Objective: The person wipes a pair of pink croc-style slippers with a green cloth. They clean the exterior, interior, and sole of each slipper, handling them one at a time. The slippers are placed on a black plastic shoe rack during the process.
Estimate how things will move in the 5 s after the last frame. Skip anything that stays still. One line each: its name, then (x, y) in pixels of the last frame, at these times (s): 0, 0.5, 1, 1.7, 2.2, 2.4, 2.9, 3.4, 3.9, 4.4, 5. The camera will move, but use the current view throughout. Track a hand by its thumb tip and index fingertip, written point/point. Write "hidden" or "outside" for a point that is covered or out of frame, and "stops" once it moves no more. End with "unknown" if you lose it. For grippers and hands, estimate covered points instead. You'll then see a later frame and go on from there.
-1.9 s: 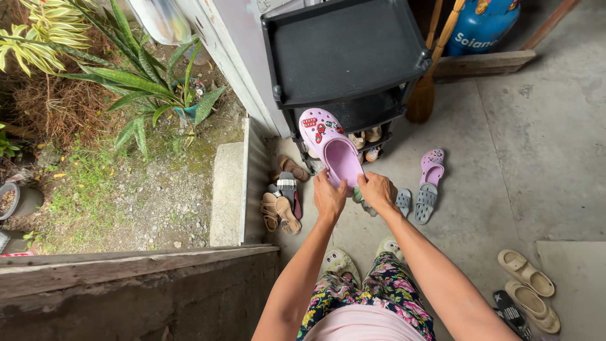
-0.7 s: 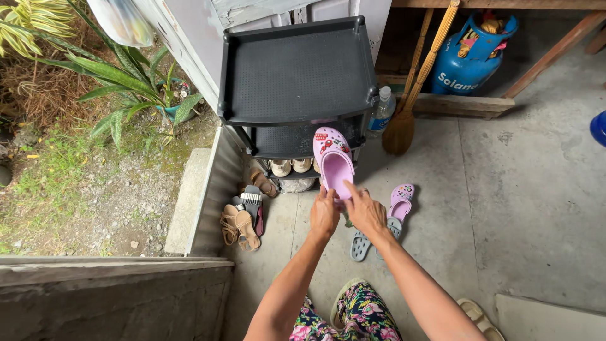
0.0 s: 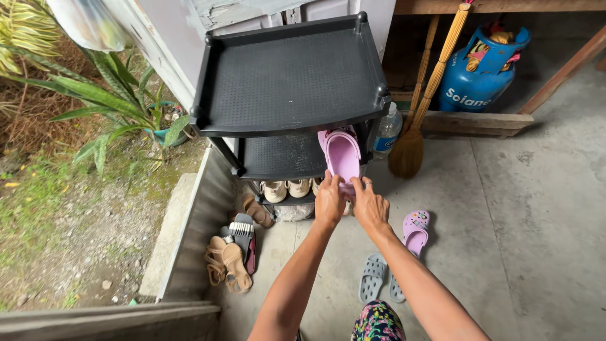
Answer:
pink clog with red charms: (341, 154) (341, 131) (338, 122) (328, 85) (411, 104) stops
pink clog with multicolored charms: (415, 233) (415, 233) (415, 233) (415, 233) (415, 233) (415, 233) (344, 143) (340, 143) (344, 135) (344, 118) (356, 124)
green cloth: hidden hidden hidden (351, 146) (361, 150) (359, 149) (356, 167) (350, 175) (350, 176) (347, 164) (359, 171)
left hand: (341, 193)/(341, 180) (343, 165)/(341, 150) (342, 159)/(339, 143) (341, 147)/(344, 128) (347, 153)/(353, 143) (343, 151)/(349, 144) (338, 169)/(341, 159) (343, 175)/(340, 161) (341, 170)/(340, 150) (338, 153)/(332, 133) (337, 159)/(344, 143)
right hand: (348, 196)/(354, 181) (357, 167)/(354, 148) (352, 155)/(353, 139) (350, 133)/(366, 108) (361, 134)/(370, 123) (363, 134)/(368, 131) (357, 153)/(360, 152) (350, 163)/(352, 156) (354, 163)/(356, 150) (349, 151)/(352, 135) (362, 158)/(365, 142)

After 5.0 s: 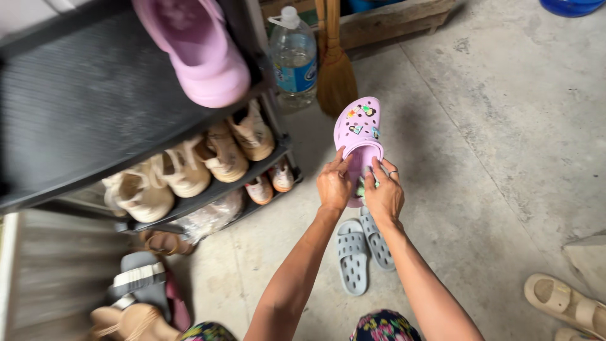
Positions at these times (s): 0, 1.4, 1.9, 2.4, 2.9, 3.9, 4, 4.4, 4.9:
pink clog with multicolored charms: (359, 145) (346, 171) (355, 135) (333, 136) (338, 139) (323, 137) (324, 136) (331, 135) (339, 140)
green cloth: (363, 188) (356, 190) (353, 182) (349, 174) (360, 105) (339, 128) (340, 133) (345, 136) (364, 124)
left hand: (342, 173)/(351, 158) (330, 183)/(327, 182) (352, 137)/(356, 150) (326, 149)/(323, 149) (344, 143)/(339, 137) (327, 141)/(317, 130) (326, 140)/(316, 131) (326, 139)/(320, 135) (334, 142)/(328, 139)
right hand: (367, 175)/(372, 159) (362, 176)/(367, 170) (362, 152)/(368, 149) (350, 160)/(355, 147) (352, 113)/(364, 97) (345, 139)/(340, 130) (347, 139)/(341, 129) (351, 138)/(347, 129) (369, 128)/(371, 121)

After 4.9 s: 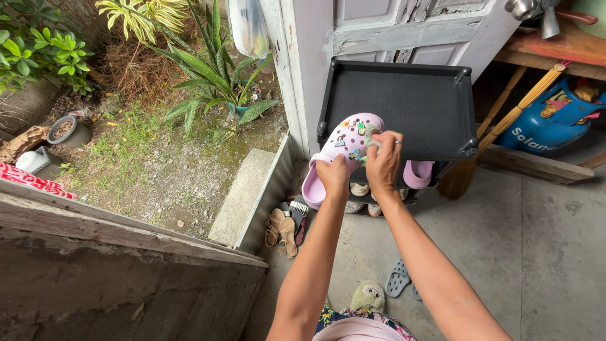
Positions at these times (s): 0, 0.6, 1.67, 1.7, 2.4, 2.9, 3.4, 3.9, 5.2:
pink clog with multicolored charms: (341, 153) (329, 149) (332, 156) (331, 156) (323, 153) (318, 150) (317, 151) (323, 151) (320, 141)
green cloth: (371, 139) (377, 137) (352, 143) (350, 143) (331, 137) (325, 151) (332, 146) (357, 122) (336, 118)
left hand: (340, 154)/(335, 150) (338, 157)/(326, 147) (334, 173)/(338, 158) (334, 173)/(338, 158) (325, 164)/(326, 153) (318, 161)/(321, 152) (312, 154)/(315, 156) (319, 154)/(320, 147) (322, 154)/(324, 143)
right hand: (376, 144)/(378, 138) (387, 133)/(387, 127) (354, 137)/(347, 134) (353, 137)/(346, 134) (330, 140)/(327, 133) (331, 151)/(321, 149) (331, 170)/(322, 171) (361, 116)/(369, 108) (333, 118)/(338, 110)

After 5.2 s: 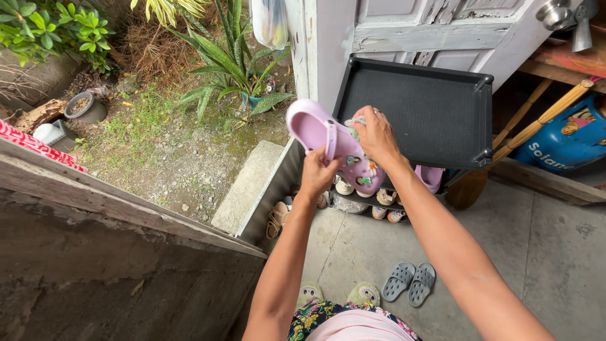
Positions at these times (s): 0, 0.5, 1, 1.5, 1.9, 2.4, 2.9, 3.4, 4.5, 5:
pink clog with multicolored charms: (338, 146) (348, 153) (341, 148) (334, 147) (334, 143) (342, 148) (358, 149) (363, 151) (368, 165) (368, 157)
green cloth: (356, 124) (348, 126) (342, 123) (350, 128) (354, 124) (359, 119) (379, 106) (376, 102) (390, 105) (388, 126)
left hand: (339, 159)/(342, 148) (346, 162)/(345, 156) (334, 149)/(333, 143) (320, 144)/(317, 137) (317, 141)/(313, 132) (320, 144)/(319, 143) (346, 144)/(348, 144) (346, 144)/(349, 143) (351, 145)/(362, 143) (350, 144)/(358, 142)
right hand: (353, 124)/(359, 117) (343, 116)/(346, 111) (350, 127)/(345, 118) (360, 131)/(353, 125) (364, 128)/(360, 119) (369, 124)/(364, 115) (381, 117)/(384, 100) (389, 108)/(384, 100) (393, 126)/(383, 115) (388, 147)/(381, 133)

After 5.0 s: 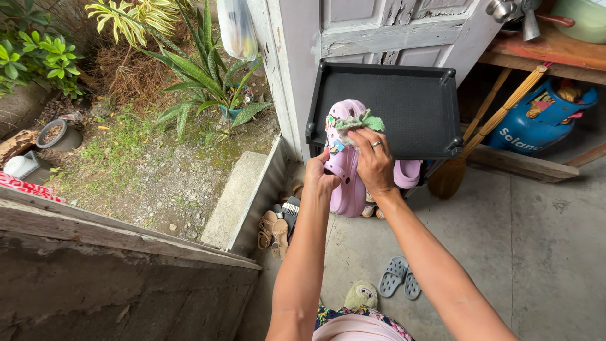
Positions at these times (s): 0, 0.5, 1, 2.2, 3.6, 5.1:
pink clog with multicolored charms: (346, 157) (340, 147) (336, 143) (329, 144) (312, 148) (328, 146)
green cloth: (358, 125) (352, 144) (349, 154) (351, 146) (352, 122) (344, 142)
left hand: (327, 147)/(335, 144) (323, 147)/(331, 142) (317, 142)/(327, 135) (344, 152)/(345, 162) (324, 167)/(324, 164) (329, 149)/(326, 150)
right hand: (360, 145)/(352, 133) (352, 157)/(351, 145) (351, 165)/(350, 155) (351, 154)/(351, 146) (359, 112)/(359, 108) (350, 150)/(344, 139)

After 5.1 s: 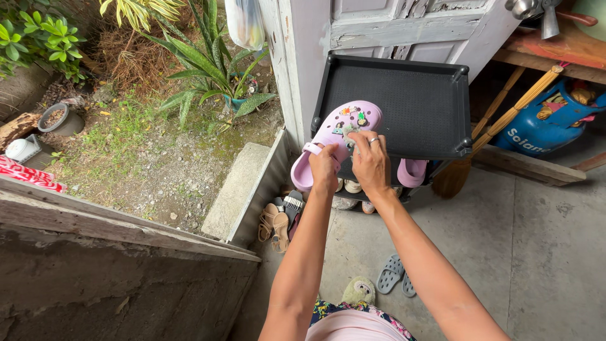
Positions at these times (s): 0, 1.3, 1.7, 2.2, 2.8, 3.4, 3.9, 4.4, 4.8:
pink clog with multicolored charms: (334, 142) (345, 156) (336, 155) (331, 153) (332, 151) (330, 147) (332, 149) (329, 147) (327, 144)
green cloth: (351, 138) (384, 126) (378, 122) (370, 118) (365, 147) (375, 114) (383, 127) (367, 117) (368, 117)
left hand: (334, 145)/(332, 146) (341, 158)/(342, 156) (343, 158)/(344, 160) (334, 151)/(334, 152) (329, 149)/(330, 148) (342, 142)/(344, 140) (349, 146)/(350, 149) (344, 147)/(345, 149) (350, 149)/(350, 148)
right hand: (357, 147)/(351, 135) (393, 130)/(386, 121) (389, 123)/(381, 117) (377, 133)/(370, 119) (368, 157)/(364, 145) (372, 128)/(376, 116) (382, 123)/(383, 118) (372, 119)/(376, 111) (373, 113)/(378, 112)

